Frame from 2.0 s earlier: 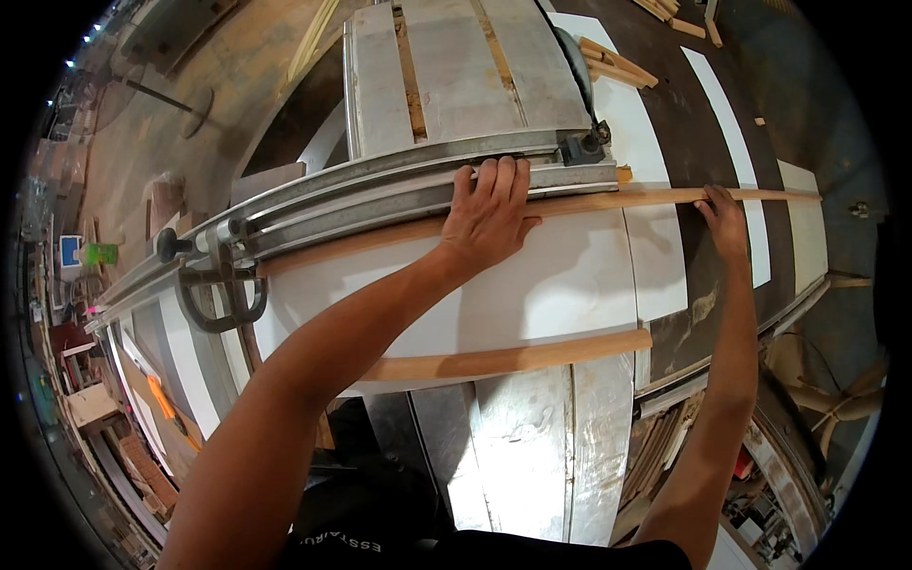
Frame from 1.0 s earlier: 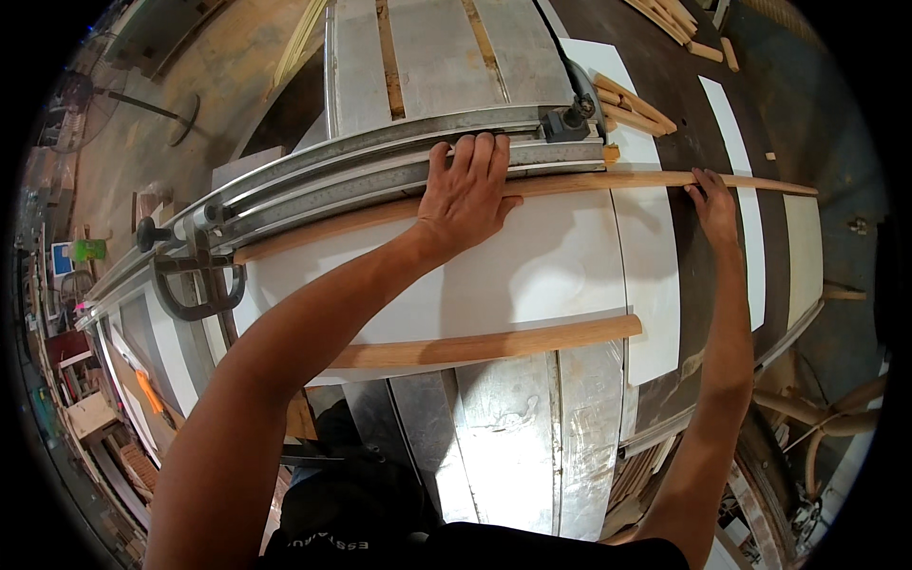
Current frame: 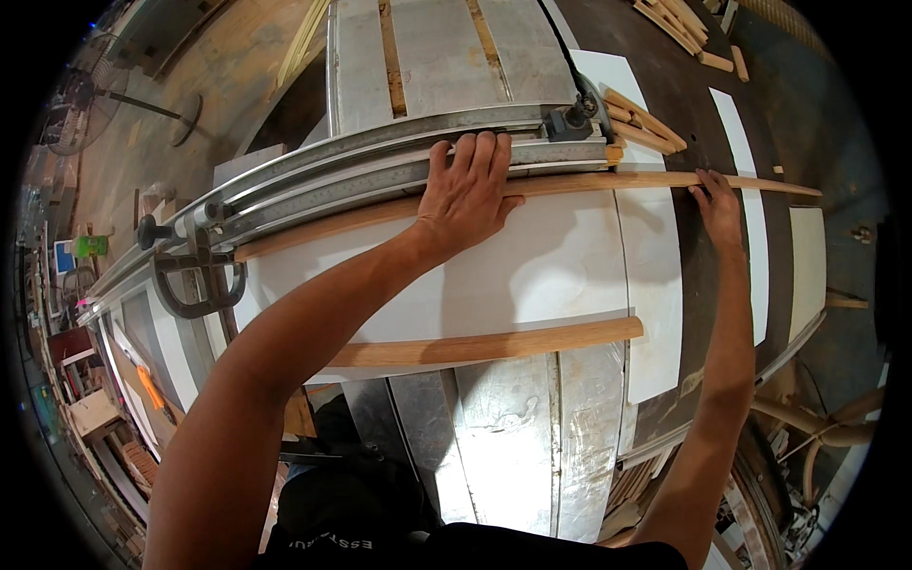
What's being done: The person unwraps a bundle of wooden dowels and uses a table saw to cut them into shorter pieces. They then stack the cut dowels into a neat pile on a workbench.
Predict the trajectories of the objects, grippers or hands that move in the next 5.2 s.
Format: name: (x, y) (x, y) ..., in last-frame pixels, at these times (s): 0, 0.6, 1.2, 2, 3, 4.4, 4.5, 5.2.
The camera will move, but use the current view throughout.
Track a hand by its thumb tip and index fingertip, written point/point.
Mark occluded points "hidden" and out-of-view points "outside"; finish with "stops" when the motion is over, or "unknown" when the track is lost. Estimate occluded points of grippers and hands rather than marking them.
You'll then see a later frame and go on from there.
long wooden dowel: (584, 181) (585, 181) (648, 179) (703, 181) (721, 222) (552, 228) (540, 227) (513, 201)
short wooden dowel: hidden hidden (423, 205) (422, 205) (417, 207) (470, 369) stops
sliding saw table with metal fence: (396, 160) (395, 160) (394, 161) (392, 160) (384, 165) (341, 188) (344, 184) (313, 198)
left hand: (519, 201)/(504, 137) (518, 201)/(504, 137) (519, 202)/(505, 137) (517, 200)/(504, 138) (513, 199)/(505, 137) (452, 247)/(441, 179) (459, 238)/(447, 173) (410, 226)/(415, 168)
right hand: (697, 186)/(701, 169) (694, 185)/(700, 167) (695, 187)/(701, 168) (695, 189)/(700, 171) (695, 240)/(702, 211) (667, 246)/(670, 216) (710, 248)/(726, 214) (695, 196)/(699, 177)

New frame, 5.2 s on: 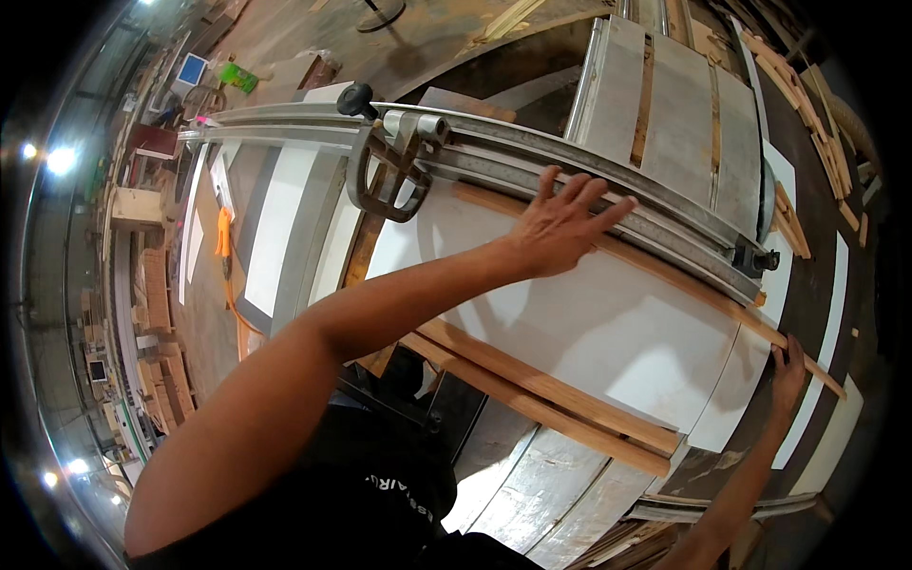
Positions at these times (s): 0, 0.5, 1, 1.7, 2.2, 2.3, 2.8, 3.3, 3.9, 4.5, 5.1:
long wooden dowel: (663, 274) (663, 271) (700, 286) (702, 283) (701, 281) (701, 281) (699, 280) (698, 279) (695, 278) (758, 307) (788, 343)
sliding saw table with metal fence: (534, 174) (534, 174) (617, 193) (617, 190) (610, 188) (608, 188) (602, 188) (597, 186) (590, 185) (585, 184) (580, 181)
left hand: (593, 245)/(633, 204) (620, 264)/(643, 201) (688, 292)/(707, 237) (689, 287)/(709, 231) (687, 284)/(707, 230) (688, 284)/(707, 231) (687, 283)/(706, 229) (686, 282)/(705, 227) (684, 280)/(702, 227) stops

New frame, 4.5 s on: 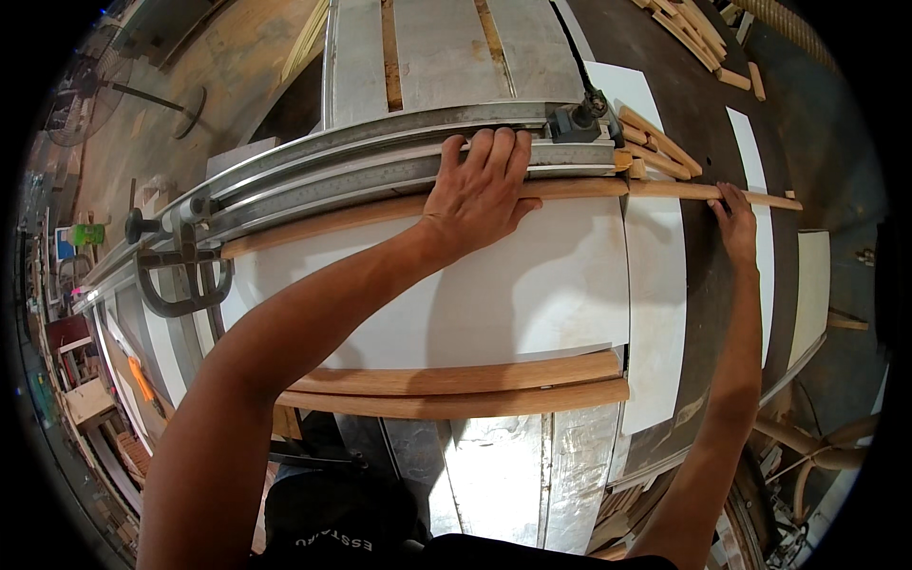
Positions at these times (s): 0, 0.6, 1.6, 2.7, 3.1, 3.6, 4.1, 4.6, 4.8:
long wooden dowel: (656, 188) (716, 203) (725, 285) (491, 280) (479, 278) (447, 246) (446, 200) stops
short wooden dowel: (425, 205) (420, 205) (417, 204) (439, 358) stops
left hand: (533, 205)/(524, 136) (533, 202)/(522, 135) (471, 270)/(485, 218) (330, 275)/(317, 265) (313, 266)/(306, 265) (296, 273)/(280, 265) (350, 232)/(319, 169) (355, 230)/(325, 171) (392, 236)/(364, 162)
right hand: (715, 200)/(721, 183) (718, 212)/(727, 195) (722, 300)/(734, 276) (491, 275)/(505, 248) (472, 267)/(488, 242) (415, 250)/(433, 222) (531, 182)/(557, 190) (549, 182)/(549, 194) (551, 188)/(550, 194)

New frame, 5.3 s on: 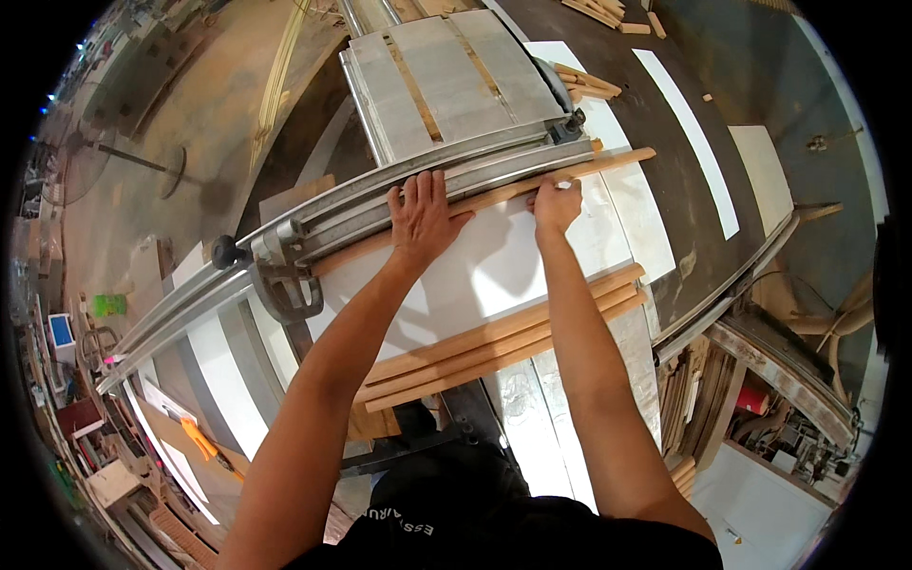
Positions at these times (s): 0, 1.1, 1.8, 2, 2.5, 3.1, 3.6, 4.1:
long wooden dowel: (492, 197) (495, 190) (485, 193) (470, 198) (459, 204) (468, 210) hidden hidden
bunch of cut wooden dowels: (499, 346) (499, 346) (499, 346) (499, 346) (499, 346) (499, 346) (500, 321) (554, 391)
sliding saw table with metal fence: (406, 188) (406, 185) (403, 185) (404, 183) (403, 184) (407, 189) (432, 191) (432, 191)
left hand: (470, 217)/(439, 173) (461, 213)/(429, 172) (460, 213)/(429, 171) (463, 211)/(434, 170) (466, 210)/(437, 173) (466, 224)/(435, 176) (496, 372)/(493, 322) (539, 442)/(550, 410)
right hand: (547, 174)/(552, 181) (541, 169)/(555, 175) (541, 169)/(556, 175) (543, 168)/(555, 174) (545, 168)/(554, 176) (551, 185)/(559, 188) (577, 353)/(589, 342) (491, 467)/(495, 463)

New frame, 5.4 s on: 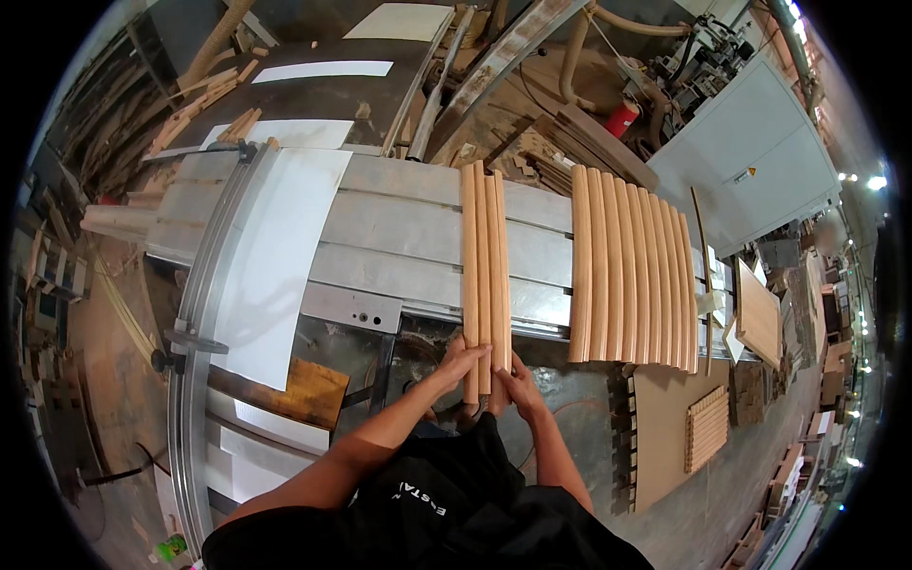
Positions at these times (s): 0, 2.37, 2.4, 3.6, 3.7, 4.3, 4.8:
bunch of cut wooden dowels: (486, 278) (506, 297) (510, 297) (550, 266) (548, 265) (540, 274) (531, 286)
left hand: (490, 344)/(486, 338) (466, 191)/(460, 178) (471, 190)/(467, 179) (564, 166)/(562, 176) (566, 167)/(557, 177) (565, 172)/(555, 181) (548, 172)/(541, 183)
right hand: (497, 364)/(499, 350) (570, 405)/(563, 398) (569, 408)/(563, 401) (571, 399)/(559, 395) (578, 404)/(564, 401) (561, 398)/(547, 383) (557, 404)/(545, 389)

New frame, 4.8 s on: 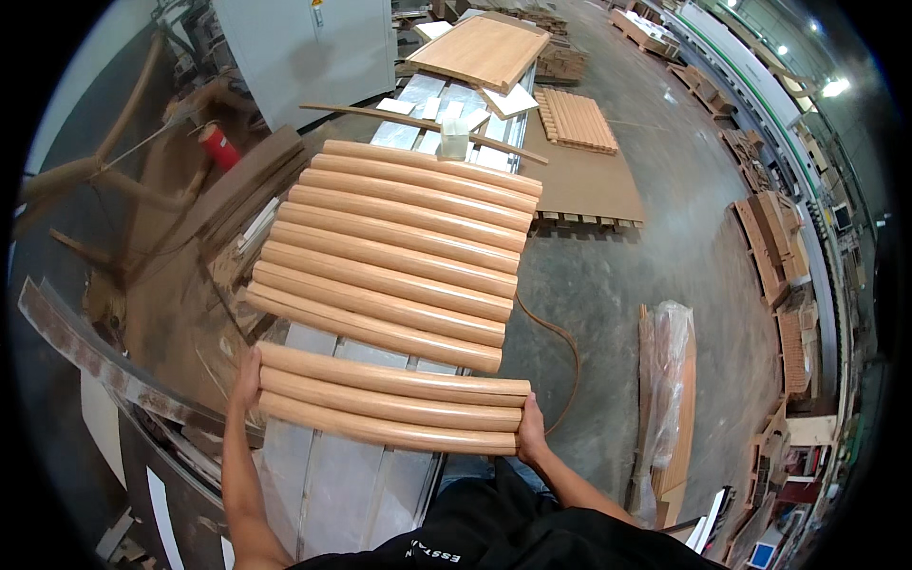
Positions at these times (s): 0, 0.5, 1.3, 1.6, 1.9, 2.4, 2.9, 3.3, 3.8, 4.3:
bunch of cut wooden dowels: (392, 402) (429, 410) (641, 300) (649, 257) (656, 216) (642, 143) (622, 119) (589, 136) (577, 141) (580, 125)
left hand: (255, 346)/(268, 347) (252, 364)/(266, 365) (601, 180)/(578, 184) (620, 155)/(610, 163) (621, 119)/(614, 130) (602, 72)/(601, 82) (582, 69)/(580, 76) (553, 98)/(552, 106) (541, 110)/(542, 116) (548, 104)/(540, 112)
right hand: (534, 393)/(511, 394) (585, 375)/(559, 380) (726, 335)/(705, 334) (741, 300)/(723, 301) (744, 247)/(728, 252) (719, 164)/(707, 172) (682, 127)/(674, 137) (641, 135)/(635, 143) (623, 137)/(619, 142) (581, 143)/(571, 135)

